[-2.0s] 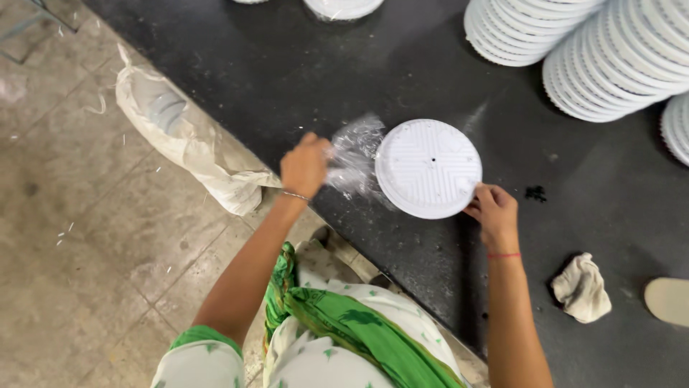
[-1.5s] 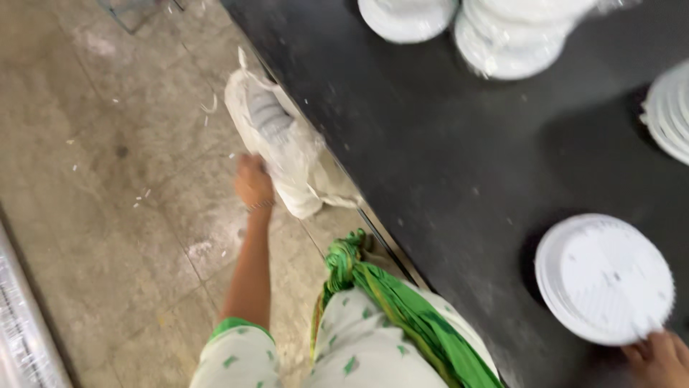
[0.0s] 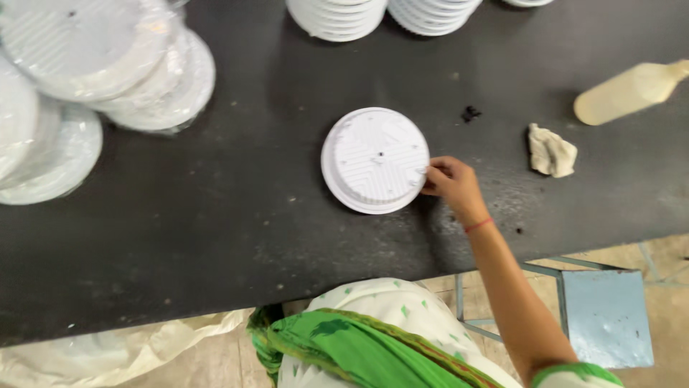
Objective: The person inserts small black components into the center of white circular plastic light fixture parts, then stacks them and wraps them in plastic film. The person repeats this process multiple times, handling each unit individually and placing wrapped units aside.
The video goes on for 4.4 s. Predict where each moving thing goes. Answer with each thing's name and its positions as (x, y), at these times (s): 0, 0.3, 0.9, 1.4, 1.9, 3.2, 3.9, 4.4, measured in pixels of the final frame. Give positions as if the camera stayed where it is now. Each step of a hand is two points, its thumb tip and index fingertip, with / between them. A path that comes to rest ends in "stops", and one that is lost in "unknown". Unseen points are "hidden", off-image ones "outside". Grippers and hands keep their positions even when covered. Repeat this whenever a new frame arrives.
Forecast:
white round light housing: (379, 157) (398, 164) (396, 165) (407, 160) (408, 161) (402, 165) (401, 163) (404, 180)
small black grommet: hidden hidden hidden (486, 118) (463, 130) (410, 158) hidden hidden
right hand: (429, 168)/(424, 167) (447, 174)/(440, 172) (489, 116)/(488, 107) (491, 119)/(492, 114) (469, 136)/(468, 126) (417, 160)/(409, 152) (409, 161)/(388, 107) (415, 177)/(396, 132)

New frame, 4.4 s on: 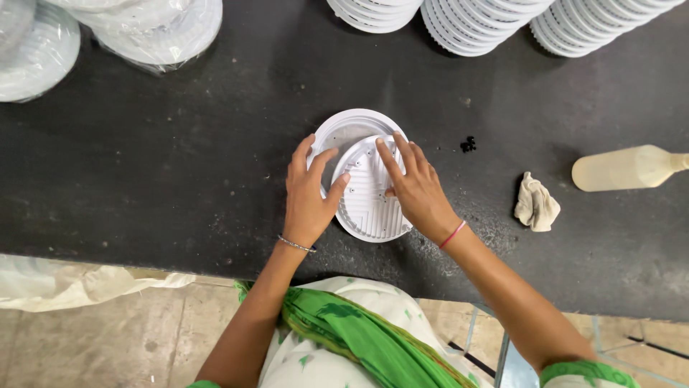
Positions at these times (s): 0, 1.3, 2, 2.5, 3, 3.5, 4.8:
white round light housing: (376, 190) (426, 203) (397, 207) (388, 200) (391, 200) (368, 184) (461, 131)
left hand: (347, 178)/(333, 151) (327, 210)/(355, 147) (301, 190)/(333, 151) (298, 184)/(346, 166) (308, 179)/(349, 162) (287, 163)/(322, 156) (391, 53)/(361, 47)
right hand: (389, 190)/(381, 140) (576, 210)/(519, 156) (547, 214)/(479, 164) (521, 194)/(460, 159) (519, 189)/(460, 156) (418, 260)/(404, 235) (481, 175)/(484, 162)

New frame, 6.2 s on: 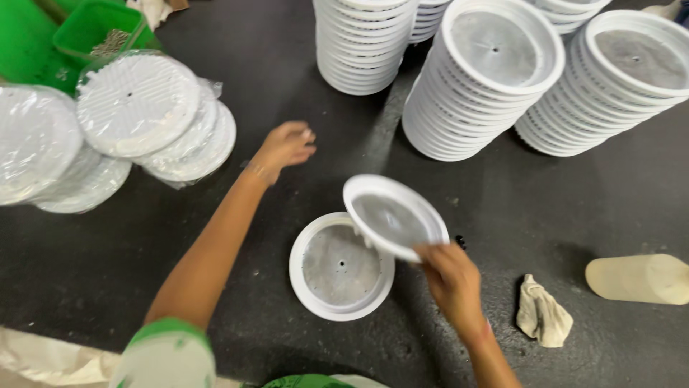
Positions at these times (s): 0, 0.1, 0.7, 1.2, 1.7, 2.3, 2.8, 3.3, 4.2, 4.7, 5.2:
white round light housing: (395, 218) (374, 185) (347, 149) stops
white round light housing: (342, 266) (342, 266) (342, 266) (348, 296) (338, 294) (338, 292) (337, 293) (339, 296) (348, 188) (351, 141) (358, 138)
left hand: (308, 130)/(309, 127) (273, 170)/(278, 163) (296, 313)/(291, 292) (309, 302)/(308, 283) (286, 281)/(295, 272) (297, 285)/(300, 271) (305, 289)/(302, 270) (308, 298)/(307, 270) (332, 227)/(345, 217) (345, 180)/(356, 171) (356, 182)/(366, 167)
right hand: (424, 264)/(418, 252) (399, 225)/(391, 216) (418, 244)/(416, 234) (465, 275)/(465, 267) (448, 249)/(451, 243) (343, 300)/(342, 288) (345, 301)/(346, 288) (354, 299)/(355, 227) (396, 293)/(413, 261) (389, 295)/(401, 270) (393, 293)/(405, 267)

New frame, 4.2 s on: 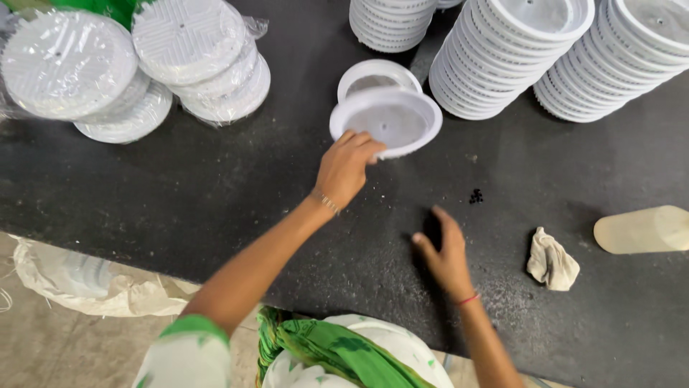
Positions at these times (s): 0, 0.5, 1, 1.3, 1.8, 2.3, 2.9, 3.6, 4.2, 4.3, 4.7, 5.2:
white round light housing: (385, 123) (383, 92) (388, 93) (384, 83) stops
white round light housing: (188, 38) (188, 38) (188, 38) (188, 38) (192, 43) (197, 53) (302, 160) (346, 241) (359, 231) (365, 232) (354, 234) (356, 235)
white round light housing: hidden hidden hidden hidden hidden hidden hidden (362, 238) (391, 230) (391, 231) hidden hidden
clear plastic wrapper: (193, 39) (193, 39) (193, 39) (193, 39) (192, 41) (197, 55) (299, 172) (354, 252) (382, 243) (385, 245) (362, 243) (365, 245)
left hand: (367, 161)/(380, 151) (374, 130)/(385, 120) (382, 135)/(393, 121) (352, 82)/(360, 50) (260, 43)/(262, 36) (182, 61)/(162, 73) (286, 178)/(261, 151) (354, 220)/(354, 206) (321, 201)/(323, 199) (334, 198)/(334, 197) (372, 213)/(370, 208) (386, 234)/(381, 234)
right hand: (418, 234)/(435, 206) (411, 236)/(423, 213) (414, 235)/(427, 212) (415, 232)/(427, 210) (415, 232)/(427, 211) (416, 232)/(427, 211) (376, 200)/(394, 166) (367, 232)/(367, 213) (439, 227)/(434, 225) (447, 227)/(446, 224) (373, 255)/(384, 237) (378, 290)/(376, 253)

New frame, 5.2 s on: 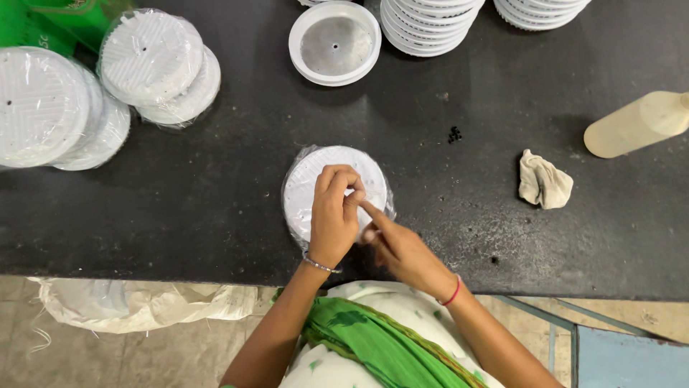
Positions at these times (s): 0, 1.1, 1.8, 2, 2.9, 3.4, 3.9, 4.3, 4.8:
white round light housing: (336, 196) (344, 199) (363, 170) (371, 150) (373, 136) (366, 154) (348, 156) (355, 160) (346, 158)
clear plastic wrapper: (338, 199) (403, 194) (278, 196) (276, 190) hidden hidden hidden hidden hidden
left hand: (363, 187)/(357, 188) (298, 158)/(289, 151) (204, 177)/(211, 180) (245, 198)/(225, 177) (207, 276)/(209, 276) (198, 224)/(199, 225) (204, 255)/(203, 257) (218, 313)/(218, 314) (289, 189)/(281, 172)
right hand: (372, 244)/(363, 210) (421, 194)/(419, 187) (416, 178)/(413, 180) (422, 163)/(419, 166) (424, 158)/(415, 147) (422, 176)/(415, 178) (402, 184)/(401, 186) (404, 186)/(402, 188) (453, 153)/(454, 148)

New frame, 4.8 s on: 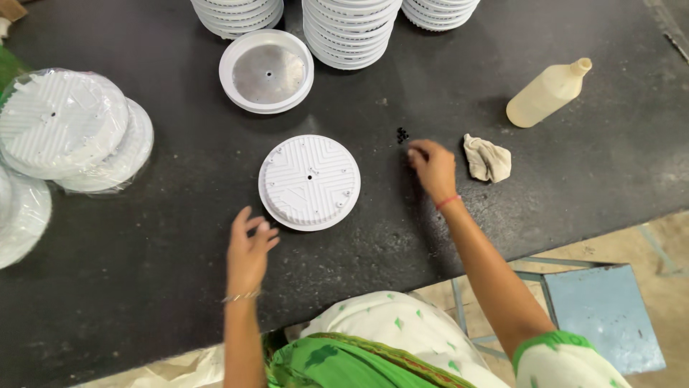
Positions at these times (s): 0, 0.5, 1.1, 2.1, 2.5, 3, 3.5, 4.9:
white round light housing: (310, 180) (314, 180) (314, 206) (314, 204) (311, 205) (313, 205) (364, 206) (244, 230)
small black grommet: hidden hidden (408, 141) (310, 203) hidden hidden hidden hidden
left hand: (261, 225)/(248, 210) (276, 214)/(266, 197) (267, 228)/(257, 210) (274, 225)/(263, 207) (274, 226)/(263, 207) (272, 226)/(260, 207) (314, 236)/(308, 226) (209, 263)/(228, 231)
right hand: (407, 153)/(406, 147) (415, 146)/(415, 139) (409, 143)/(411, 134) (316, 205)/(308, 194) (316, 204)/(281, 164) (320, 201)/(284, 162) (410, 178)/(397, 181) (333, 247)/(321, 242)

